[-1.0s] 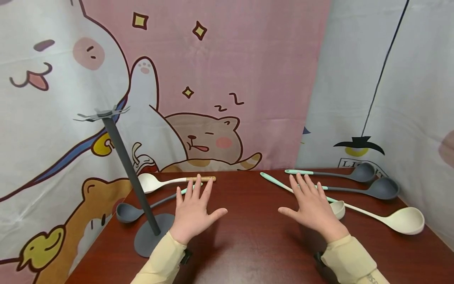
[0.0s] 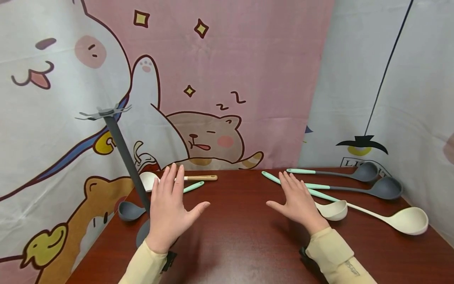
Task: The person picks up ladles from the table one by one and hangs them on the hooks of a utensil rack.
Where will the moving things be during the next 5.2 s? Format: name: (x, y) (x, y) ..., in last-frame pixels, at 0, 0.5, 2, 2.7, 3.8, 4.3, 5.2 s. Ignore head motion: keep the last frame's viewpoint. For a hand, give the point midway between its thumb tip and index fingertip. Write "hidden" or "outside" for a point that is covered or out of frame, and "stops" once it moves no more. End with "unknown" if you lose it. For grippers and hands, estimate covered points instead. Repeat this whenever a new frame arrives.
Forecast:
dark gray utensil rack: (135, 177) (135, 177) (135, 177) (137, 175) (199, 157) (219, 150) (248, 147)
white ladle with mint handle: (317, 205) (317, 205) (317, 205) (317, 205) (317, 205) (285, 185) (288, 186)
left hand: (197, 185) (170, 180) (119, 149) (129, 147) (194, 127) (219, 123) (252, 121)
right hand: (276, 189) (274, 189) (280, 178) (283, 181) (284, 187) (288, 188) (290, 187)

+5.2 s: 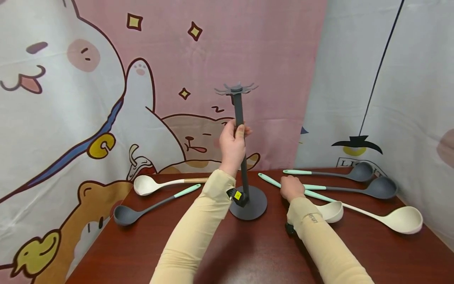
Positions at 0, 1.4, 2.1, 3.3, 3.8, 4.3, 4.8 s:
white ladle with mint handle: (284, 188) (287, 174) (284, 161) (287, 143) (289, 135) (288, 130) (283, 132)
left hand: (247, 123) (257, 121) stops
right hand: (286, 188) (285, 172) (284, 157) (288, 135) (289, 126) (289, 121) (284, 122)

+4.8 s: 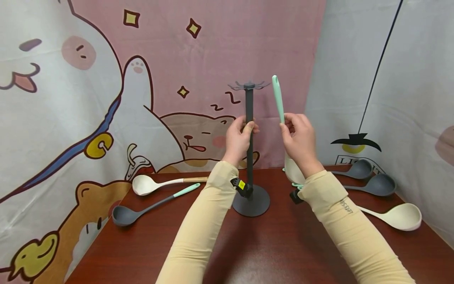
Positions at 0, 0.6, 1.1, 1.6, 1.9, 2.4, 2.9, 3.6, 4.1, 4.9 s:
white ladle with mint handle: (284, 130) (280, 133) (277, 134) (274, 136) (272, 136) (266, 135) stops
right hand: (284, 121) (280, 122) (277, 124) (274, 126) (273, 126) (270, 127) (271, 135) (275, 159) (286, 172) unknown

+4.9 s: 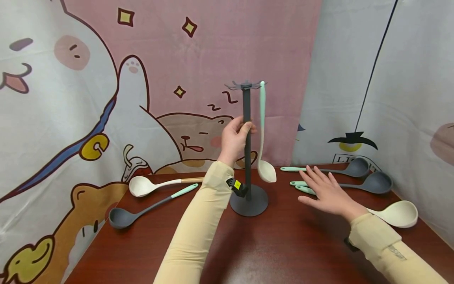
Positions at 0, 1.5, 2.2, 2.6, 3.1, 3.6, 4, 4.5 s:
white ladle with mint handle: (369, 210) (369, 210) (369, 210) (369, 210) (369, 210) (369, 210) (369, 210) (346, 203)

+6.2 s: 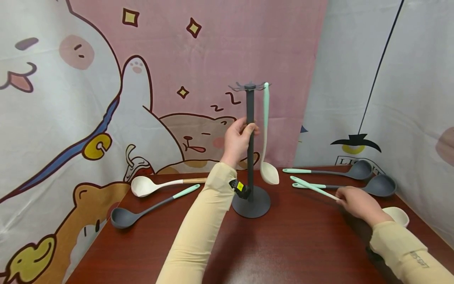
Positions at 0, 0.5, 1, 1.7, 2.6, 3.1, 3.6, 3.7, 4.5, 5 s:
white ladle with mint handle: (345, 203) (339, 200) (330, 192) (323, 180) (313, 166) (307, 161) (303, 158) (301, 157) (290, 149) (284, 146)
right hand: (341, 204) (336, 199) (328, 193) (323, 181) (314, 166) (308, 163) (304, 160) (303, 160) (293, 152) (286, 150)

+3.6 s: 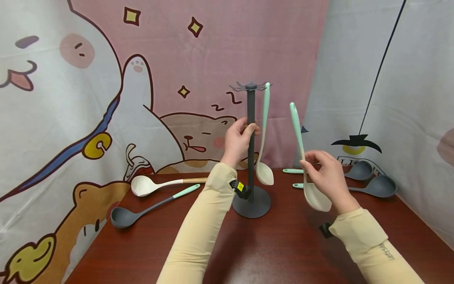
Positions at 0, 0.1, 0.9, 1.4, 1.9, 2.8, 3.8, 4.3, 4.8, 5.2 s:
white ladle with mint handle: (304, 159) (302, 158) (291, 149) (285, 146) (280, 144) (271, 147) (262, 147) stops
right hand: (305, 161) (304, 160) (294, 152) (287, 150) (281, 147) (272, 150) (265, 152) (276, 149) (285, 151) (289, 157)

